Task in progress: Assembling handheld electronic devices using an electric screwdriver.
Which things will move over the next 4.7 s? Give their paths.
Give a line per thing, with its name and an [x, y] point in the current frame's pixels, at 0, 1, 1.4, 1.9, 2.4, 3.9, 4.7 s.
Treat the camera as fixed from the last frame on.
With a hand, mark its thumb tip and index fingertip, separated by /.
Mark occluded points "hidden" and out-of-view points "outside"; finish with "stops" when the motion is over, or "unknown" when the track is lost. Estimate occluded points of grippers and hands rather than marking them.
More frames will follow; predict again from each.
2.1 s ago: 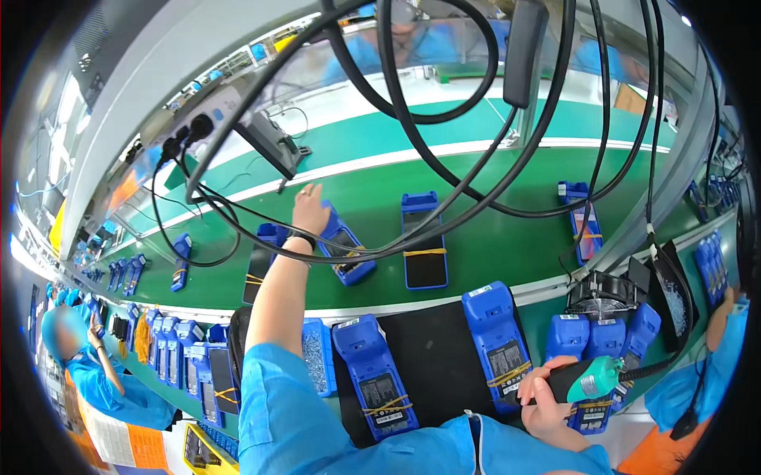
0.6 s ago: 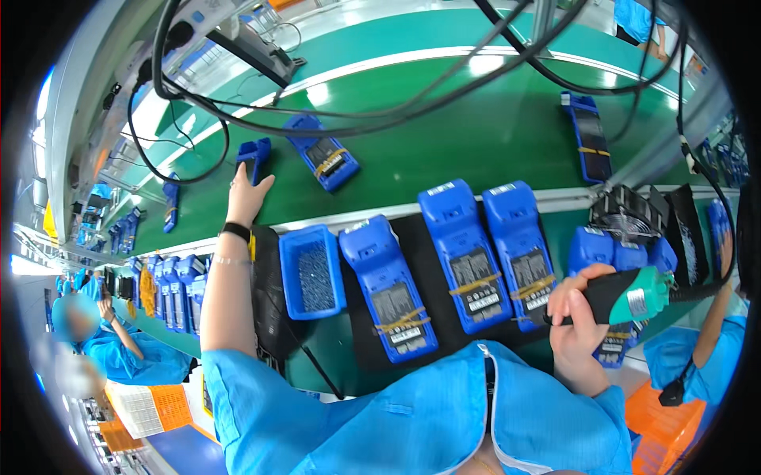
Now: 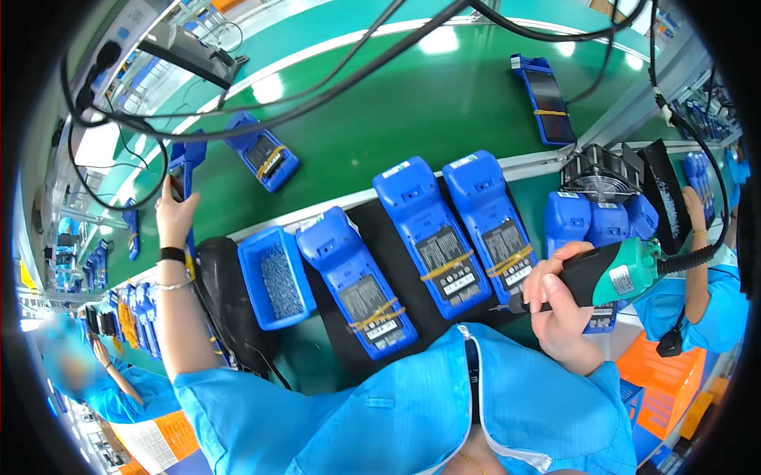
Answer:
green and black electric screwdriver: [597, 274] [609, 345] [616, 315] [542, 301] [522, 321] [495, 346] [506, 346]
blue handheld terminal with rubber band: [181, 178] [383, 273] [381, 268] [379, 255] [379, 249] [387, 254] [387, 254]
left hand: [192, 196]/[167, 176] [386, 279]/[400, 260] [377, 273]/[384, 261] [384, 254]/[362, 223] [393, 248]/[346, 215] [457, 316]/[461, 291] [451, 303]/[452, 282]
right hand: [546, 277]/[561, 250] [556, 354]/[574, 326] [568, 324]/[581, 297] [511, 324]/[515, 304] [496, 339]/[508, 308] [475, 364]/[488, 325] [482, 364]/[493, 342]

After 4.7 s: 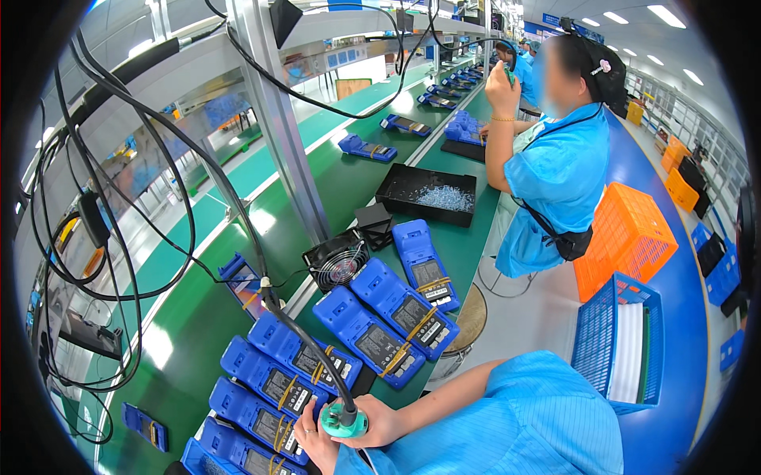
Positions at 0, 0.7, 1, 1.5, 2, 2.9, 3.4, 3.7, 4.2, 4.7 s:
green and black electric screwdriver: [344, 422] [398, 332] [359, 297] [326, 284] [285, 320] [277, 336] [303, 347] [287, 340] [303, 353] [302, 365]
left hand: [331, 423]/[318, 410] [362, 420]/[348, 403] [379, 406]/[363, 380] [366, 395]/[342, 365] [341, 420]/[304, 393] [340, 420]/[308, 396] stops
right hand: [336, 443]/[331, 426] [359, 367]/[354, 341] [327, 327]/[319, 300] [300, 306]/[296, 281] [271, 345]/[261, 322] [272, 364]/[263, 344] [283, 366]/[275, 359] [286, 358]/[276, 334] [301, 377]/[295, 351] [305, 390]/[288, 372]

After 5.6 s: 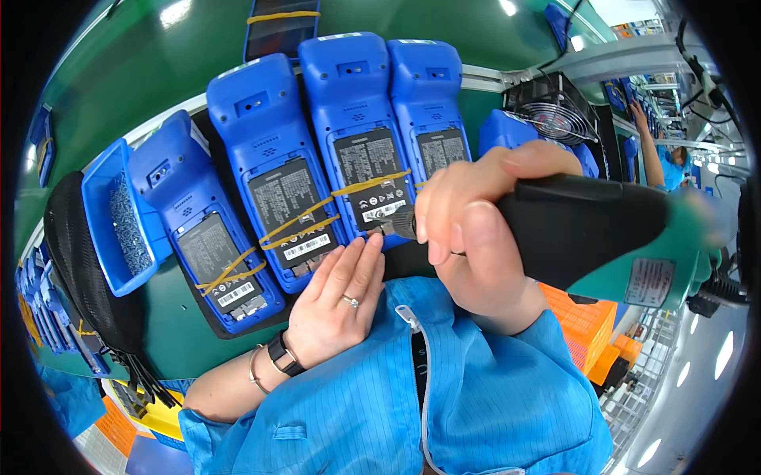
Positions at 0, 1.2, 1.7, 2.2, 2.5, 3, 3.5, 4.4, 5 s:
green and black electric screwdriver: [594, 237] [559, 219] [532, 285] [528, 297] [572, 306] [513, 195] [474, 241] [541, 303] [538, 291]
left hand: [368, 285]/[374, 258] [368, 297]/[378, 271] [363, 300]/[374, 272] [362, 300]/[374, 272] [353, 298]/[362, 277] [326, 283]/[328, 258] [326, 284]/[328, 260] [350, 301]/[333, 275] [101, 251]/[98, 248]
right hand: [473, 215]/[511, 143] [411, 190]/[438, 159] [425, 279]/[464, 219] [395, 260]/[420, 238] [447, 272]/[483, 219] [359, 174]/[377, 110] [324, 212]/[333, 176] [460, 313]/[501, 228] [446, 280]/[483, 216]

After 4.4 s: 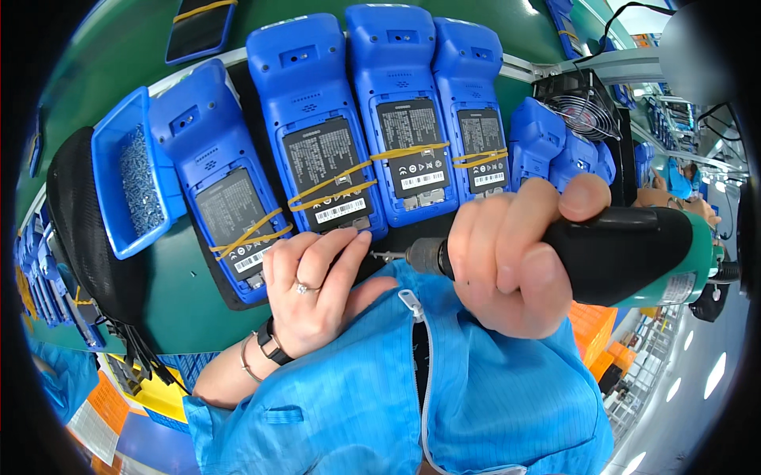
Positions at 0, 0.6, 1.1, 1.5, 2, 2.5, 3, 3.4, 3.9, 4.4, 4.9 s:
green and black electric screwdriver: [606, 255] [591, 253] [576, 239] [565, 293] [571, 268] [587, 263] [573, 254] [567, 272] [578, 279] [523, 282] [442, 384]
left hand: [375, 274]/[362, 243] [105, 209]/[102, 207] [336, 281]/[342, 260] [334, 281]/[342, 258] [332, 281]/[341, 259] [334, 278]/[341, 260] [334, 277]/[340, 260] [331, 278]/[340, 261] [347, 280]/[338, 257] [119, 221]/[107, 207] [283, 272]/[283, 238]
right hand: [527, 268]/[570, 183] [503, 240]/[544, 177] [480, 236]/[512, 175] [429, 261]/[479, 233] [451, 242]/[492, 192] [518, 284]/[575, 203] [445, 252]/[500, 188] [441, 246]/[487, 214] [484, 282]/[531, 189] [366, 283]/[394, 200] [301, 316]/[304, 305]

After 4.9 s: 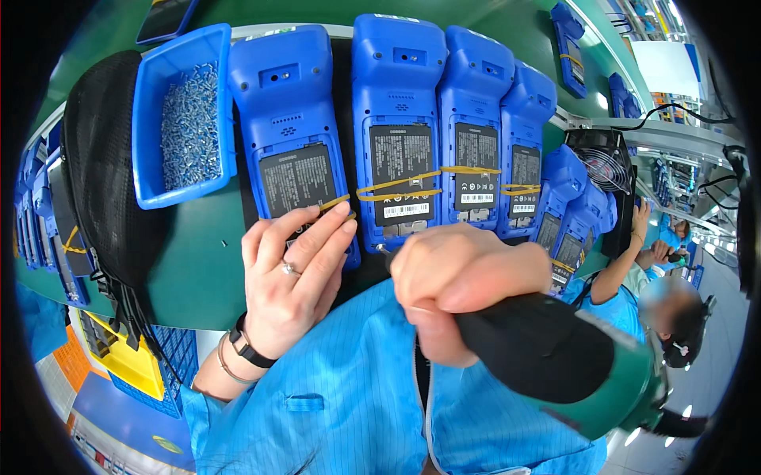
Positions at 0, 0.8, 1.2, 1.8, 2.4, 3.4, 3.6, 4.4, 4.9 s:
green and black electric screwdriver: [547, 353] [625, 283] [588, 211] [559, 283] [614, 272] [533, 367] [539, 336] [600, 295] [581, 274]
left hand: [327, 257]/[345, 225] [364, 264]/[367, 239] [362, 265]/[368, 245] [359, 267]/[366, 249] [353, 285]/[368, 266] [360, 295]/[377, 276] [358, 302]/[379, 275] [359, 287]/[373, 269] [378, 135]/[410, 45]
right hand: [398, 303]/[447, 289] [529, 239]/[587, 179] [449, 179]/[494, 111] [419, 230]/[473, 196] [522, 267]/[579, 211] [399, 325]/[453, 317] [399, 282]/[424, 298] [482, 259]/[536, 229] [530, 266]/[553, 238]

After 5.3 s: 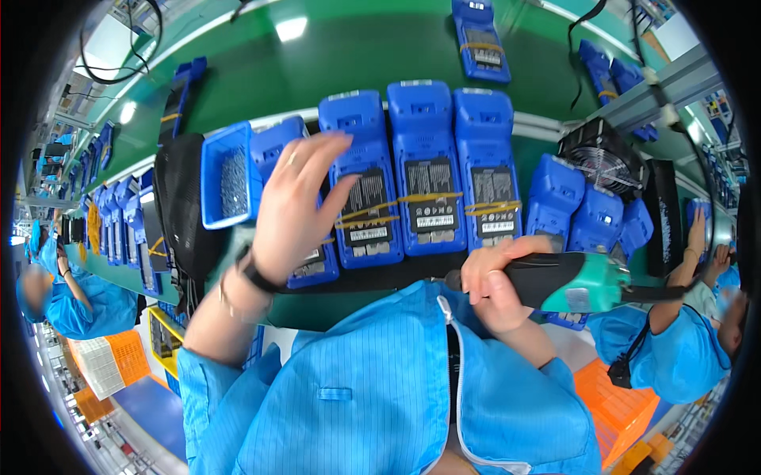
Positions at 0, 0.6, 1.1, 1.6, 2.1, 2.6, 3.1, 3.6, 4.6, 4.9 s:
green and black electric screwdriver: [555, 281] [383, 267] [336, 261] [339, 347] [467, 290] [604, 267] [608, 272] [581, 248] [585, 209] [579, 201]
blue handheld terminal with rubber band: [361, 179] [361, 179] [361, 179] [361, 179] [361, 179] [361, 179] [361, 179] [357, 183] [279, 44] [279, 44]
blue handheld terminal with rubber band: [178, 101] [178, 101] [178, 101] [178, 101] [178, 101] [178, 101] [178, 101] [178, 101] [157, 117] [162, 121]
left hand: [345, 192]/[342, 146] [363, 303]/[376, 285] [367, 306]/[377, 289] [373, 309]/[386, 290] [354, 310]/[369, 287] [376, 234]/[387, 198] [249, 184]/[252, 180] [349, 157]/[338, 90] [169, 101]/[143, 104] [162, 142]/[140, 144]
right hand: [489, 277]/[509, 248] [345, 277]/[358, 221] [319, 285]/[323, 242] [305, 321]/[319, 316] [393, 298]/[416, 257] [559, 255]/[581, 210] [569, 260]/[590, 220] [533, 240]/[548, 208] [548, 201]/[556, 183] [532, 196]/[541, 174]

